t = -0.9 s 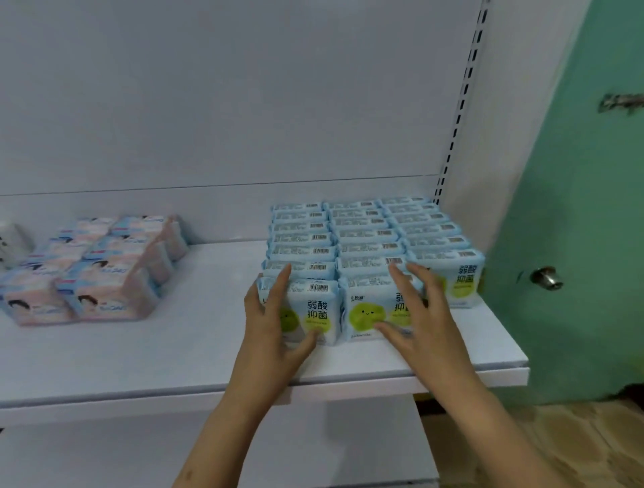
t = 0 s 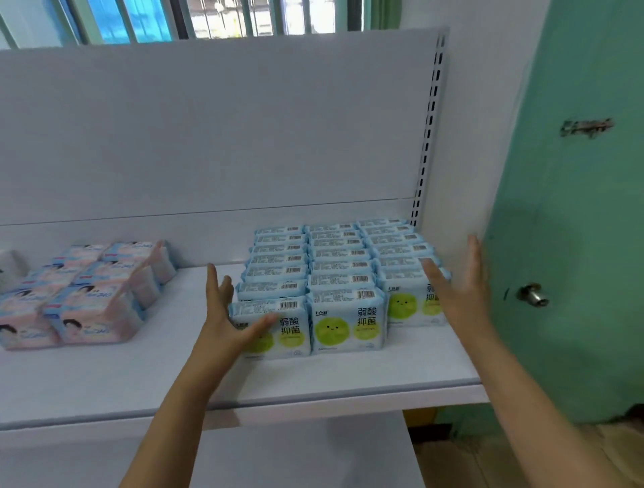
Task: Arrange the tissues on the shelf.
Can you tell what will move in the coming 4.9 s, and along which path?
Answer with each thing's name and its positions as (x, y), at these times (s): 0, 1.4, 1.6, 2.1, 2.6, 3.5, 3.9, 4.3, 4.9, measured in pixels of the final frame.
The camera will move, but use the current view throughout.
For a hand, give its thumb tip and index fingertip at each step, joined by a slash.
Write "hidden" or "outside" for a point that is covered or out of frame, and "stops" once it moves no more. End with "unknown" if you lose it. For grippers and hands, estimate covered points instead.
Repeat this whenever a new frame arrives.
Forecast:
left hand: (277, 318)/(216, 261) (255, 230)/(281, 241) (248, 221)/(268, 232) (139, 247)/(147, 244) outside (46, 336)/(11, 284) (15, 325)/(3, 279) outside outside
right hand: (420, 258)/(469, 234) (412, 201)/(391, 227) (413, 197)/(397, 228) (268, 184)/(270, 202) (98, 245)/(117, 259) (81, 252)/(134, 241) (50, 325)/(89, 273) outside outside

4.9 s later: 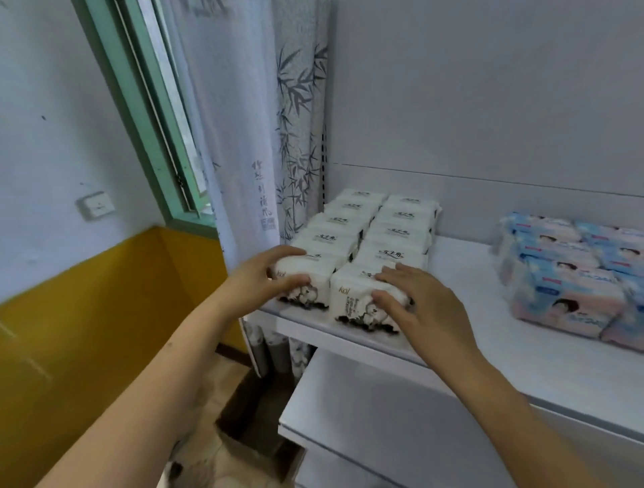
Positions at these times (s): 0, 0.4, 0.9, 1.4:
white tissue pack with black print: (305, 280) (308, 283) (312, 290) (309, 294)
white tissue pack with black print: (366, 297) (370, 304) (381, 321) (382, 330)
left hand: (312, 278)/(310, 253) (303, 279)/(308, 256) (311, 219)/(327, 235) (319, 206)/(335, 226)
right hand: (374, 291)/(372, 272) (377, 306)/(381, 277) (410, 234)/(404, 241) (424, 210)/(413, 223)

